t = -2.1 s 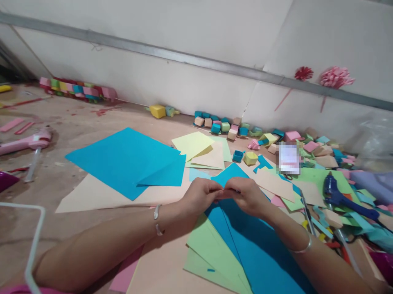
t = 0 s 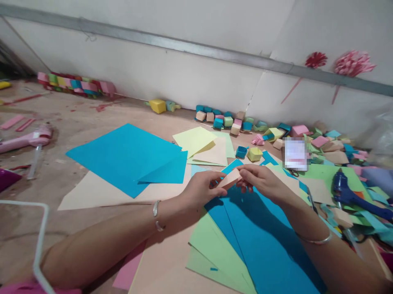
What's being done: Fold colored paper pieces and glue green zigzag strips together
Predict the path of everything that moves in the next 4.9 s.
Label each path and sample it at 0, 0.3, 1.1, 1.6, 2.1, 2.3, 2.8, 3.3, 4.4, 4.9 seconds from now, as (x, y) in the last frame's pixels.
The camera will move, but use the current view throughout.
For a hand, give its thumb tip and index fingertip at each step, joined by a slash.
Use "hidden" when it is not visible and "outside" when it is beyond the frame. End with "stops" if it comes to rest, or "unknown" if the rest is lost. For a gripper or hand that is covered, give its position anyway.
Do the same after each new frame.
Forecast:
small folded peach paper: (230, 180) (228, 183) (227, 183) (225, 183) (227, 187) (232, 189) (241, 203) (236, 199) (236, 203) (241, 199)
left hand: (229, 192)/(231, 184) (230, 185)/(229, 191) (226, 190)/(215, 202) (226, 190)/(223, 186) (226, 185)/(212, 192) (220, 180)/(217, 166) (229, 212)/(228, 215) (229, 207)/(226, 214) (226, 199)/(234, 187) (240, 203)/(234, 196)
right hand: (238, 172)/(232, 177) (238, 175)/(231, 163) (240, 185)/(230, 162) (235, 183)/(226, 168) (233, 184)/(236, 184) (237, 186)/(244, 186) (250, 198)/(254, 180) (242, 210)/(243, 217) (245, 206)/(250, 194) (247, 204)/(250, 206)

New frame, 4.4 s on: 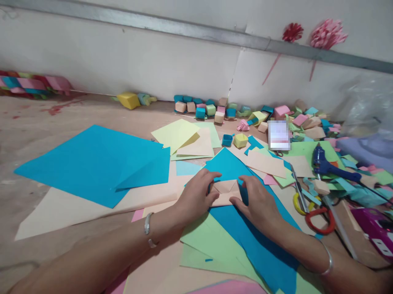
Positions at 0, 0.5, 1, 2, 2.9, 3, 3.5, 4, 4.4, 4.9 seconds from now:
small folded peach paper: (225, 193) (229, 189) (229, 190) (228, 196) (223, 186) (224, 185) (215, 185) (231, 208) (232, 209) (236, 214)
left hand: (215, 191)/(222, 178) (228, 194)/(221, 188) (223, 193)/(217, 195) (226, 194)/(231, 191) (226, 189)/(224, 185) (228, 191)/(225, 179) (219, 187)/(225, 190) (230, 212)/(236, 205) (233, 214)/(237, 212) (245, 222)/(246, 231)
right hand: (234, 195)/(238, 182) (235, 193)/(238, 195) (234, 195)/(241, 203) (236, 194)/(227, 189) (238, 196)/(231, 186) (241, 194)/(231, 186) (231, 212)/(222, 201) (247, 213)/(240, 213) (246, 213)/(235, 212) (254, 211)/(249, 217)

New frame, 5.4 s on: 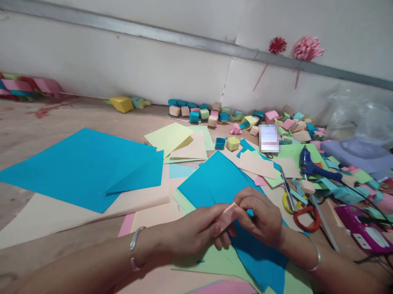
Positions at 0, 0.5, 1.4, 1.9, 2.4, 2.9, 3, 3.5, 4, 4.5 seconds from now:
small folded peach paper: (227, 216) (227, 204) (227, 204) (228, 205) (226, 207) (224, 192) (223, 192) (224, 195) (224, 205) (223, 206)
left hand: (235, 223)/(241, 231) (221, 209)/(227, 213) (219, 213)/(234, 207) (219, 213)/(230, 212) (222, 213)/(230, 215) (213, 191)/(214, 192) (212, 192)/(214, 192) (215, 194)/(215, 200) (226, 207)/(223, 206) (224, 208)/(216, 208)
right hand: (241, 208)/(242, 218) (240, 208)/(235, 209) (232, 207)/(234, 207) (233, 206)/(236, 210) (236, 209)/(238, 215) (238, 189)/(236, 186) (236, 192)/(233, 188) (239, 190)/(236, 196) (234, 205)/(227, 208) (236, 208)/(229, 209)

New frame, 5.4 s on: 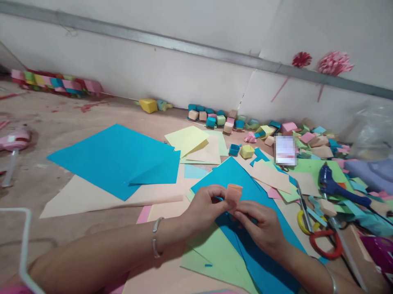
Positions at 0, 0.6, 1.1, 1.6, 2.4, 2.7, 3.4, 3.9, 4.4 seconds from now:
left hand: (239, 203)/(232, 211) (224, 195)/(220, 195) (231, 200)/(230, 204) (226, 195)/(226, 195) (217, 197)/(216, 201) (218, 207)/(220, 207) (228, 217)/(225, 199) (232, 218)/(228, 197) (229, 221)/(215, 204)
right hand: (237, 215)/(232, 214) (244, 204)/(249, 212) (242, 198)/(241, 202) (244, 202)/(247, 209) (243, 200)/(243, 206) (241, 206)/(235, 199) (235, 201)/(231, 195) (237, 203)/(239, 196) (240, 203)/(239, 195)

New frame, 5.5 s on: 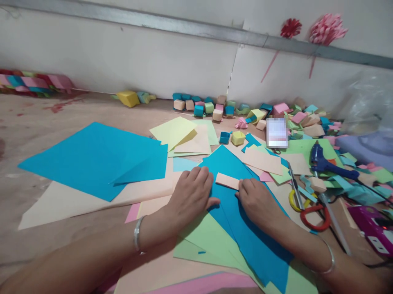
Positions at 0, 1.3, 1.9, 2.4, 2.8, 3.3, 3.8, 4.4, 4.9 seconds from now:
small folded peach paper: (228, 181) (221, 181) (221, 186) (222, 189) (227, 189) (229, 190) (226, 190) (225, 186) (224, 181)
left hand: (219, 204)/(210, 182) (213, 184)/(212, 188) (219, 204)/(210, 186) (222, 209)/(219, 184) (222, 205)/(221, 182) (213, 195)/(223, 192) (212, 188)/(216, 189) (220, 207)/(213, 204) (218, 194)/(210, 197)
right hand: (238, 191)/(238, 192) (236, 188)/(230, 174) (243, 194)/(239, 201) (233, 187)/(234, 173) (246, 182)/(243, 185) (242, 184)/(238, 185) (242, 185)/(237, 184) (246, 182)/(238, 181) (240, 189)/(242, 192)

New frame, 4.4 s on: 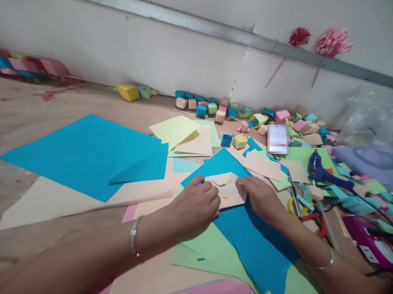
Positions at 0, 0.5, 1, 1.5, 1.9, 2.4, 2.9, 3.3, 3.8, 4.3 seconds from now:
small folded peach paper: (226, 190) (225, 185) (224, 185) (225, 184) (223, 185) (223, 186) (225, 189) (229, 183) (219, 193) (220, 200)
left hand: (220, 211)/(213, 208) (219, 198)/(210, 201) (218, 201)/(204, 197) (219, 192)/(207, 194) (210, 196)/(200, 192) (200, 200)/(194, 194) (207, 192)/(198, 182) (229, 192)/(226, 187) (210, 191)/(216, 181) (203, 199)/(215, 184)
right hand: (247, 187)/(238, 185) (241, 193)/(242, 197) (238, 189)/(246, 193) (234, 191)/(246, 193) (238, 190)/(245, 188) (247, 188)/(247, 188) (245, 181)/(242, 173) (244, 192)/(245, 182) (248, 199)/(239, 193) (237, 208)/(236, 209)

